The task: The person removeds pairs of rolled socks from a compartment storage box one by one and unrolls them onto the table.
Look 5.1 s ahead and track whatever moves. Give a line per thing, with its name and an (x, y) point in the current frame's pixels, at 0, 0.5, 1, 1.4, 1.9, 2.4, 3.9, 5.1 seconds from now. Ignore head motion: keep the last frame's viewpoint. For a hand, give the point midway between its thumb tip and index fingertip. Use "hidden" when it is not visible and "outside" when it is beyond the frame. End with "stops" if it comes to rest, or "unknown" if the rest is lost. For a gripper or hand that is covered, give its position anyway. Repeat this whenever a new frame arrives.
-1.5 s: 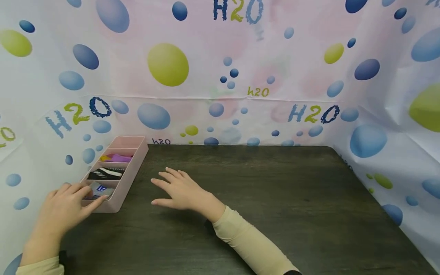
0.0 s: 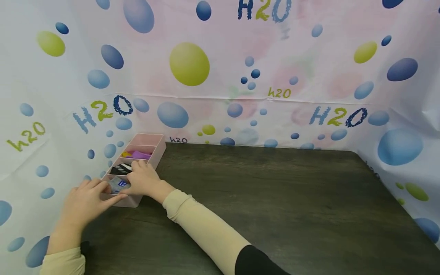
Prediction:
gray sock with blue logo: (120, 184) (119, 184) (119, 184) (119, 182) (120, 181) (123, 170) (206, 169) (275, 177)
right hand: (125, 190) (126, 191) (126, 191) (126, 191) (127, 188) (133, 177) (216, 173) (284, 182)

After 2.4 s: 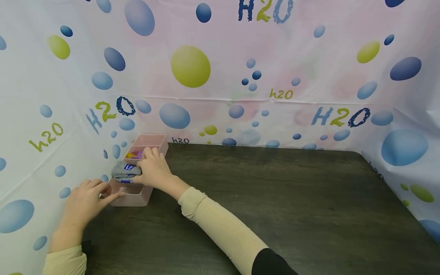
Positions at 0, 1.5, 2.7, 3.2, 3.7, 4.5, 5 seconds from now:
gray sock with blue logo: (126, 170) (207, 169) (275, 178) (289, 174) (299, 176) (297, 182) (296, 187)
left hand: (114, 197) (113, 201) (116, 197) (148, 180) (194, 161) (270, 161) (281, 178)
right hand: (135, 177) (217, 174) (285, 183) (299, 180) (308, 182) (305, 187) (306, 183)

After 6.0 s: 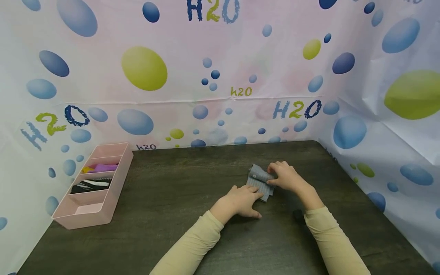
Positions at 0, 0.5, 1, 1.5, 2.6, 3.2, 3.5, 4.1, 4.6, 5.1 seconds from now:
left hand: (263, 206) (266, 217) (266, 219) (266, 219) (266, 220) (266, 220) (267, 220) (267, 220) (266, 220) (262, 212)
right hand: (268, 179) (262, 182) (267, 176) (268, 171) (275, 168) (272, 165) (276, 161) (271, 163) stops

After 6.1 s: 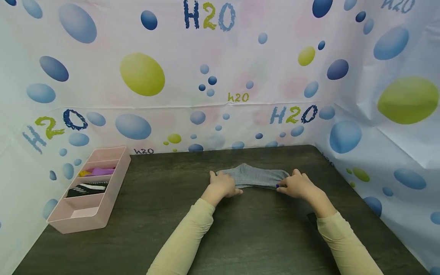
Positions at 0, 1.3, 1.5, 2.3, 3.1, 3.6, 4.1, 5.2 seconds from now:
gray sock with blue logo: (252, 176) (254, 179) (260, 181) (290, 183) (301, 180) (307, 179) (308, 176) (310, 172)
left hand: (236, 190) (241, 167) (248, 169) (277, 171) (288, 168) (295, 167) (297, 164) unknown
right hand: (277, 189) (265, 213) (269, 216) (296, 220) (305, 212) (310, 210) (311, 206) (316, 195)

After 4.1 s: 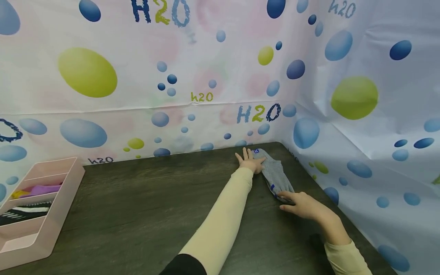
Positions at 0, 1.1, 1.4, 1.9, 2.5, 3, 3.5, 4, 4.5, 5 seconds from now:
gray sock with blue logo: (274, 173) (275, 169) (274, 168) (270, 168) (253, 176) (252, 182) (247, 182) stops
right hand: (278, 203) (282, 192) (282, 190) (271, 194) (261, 206) (255, 218) (258, 211) (258, 205) (244, 204) (224, 207)

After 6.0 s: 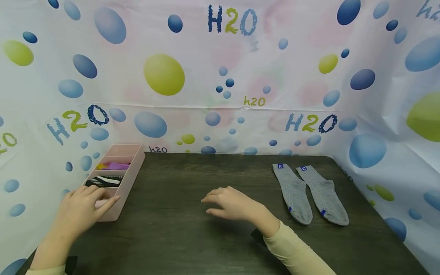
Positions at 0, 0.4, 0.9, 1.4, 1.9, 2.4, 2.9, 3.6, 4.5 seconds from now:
rolled black and white socks: (104, 181) (104, 181) (104, 181) (104, 181) (104, 181) (104, 181) (101, 181) (101, 181) (98, 174)
left hand: (112, 201) (105, 206) stops
right hand: (204, 209) (180, 210) (153, 208) (135, 201) (125, 185) (116, 181) (114, 183) (117, 181) (113, 175)

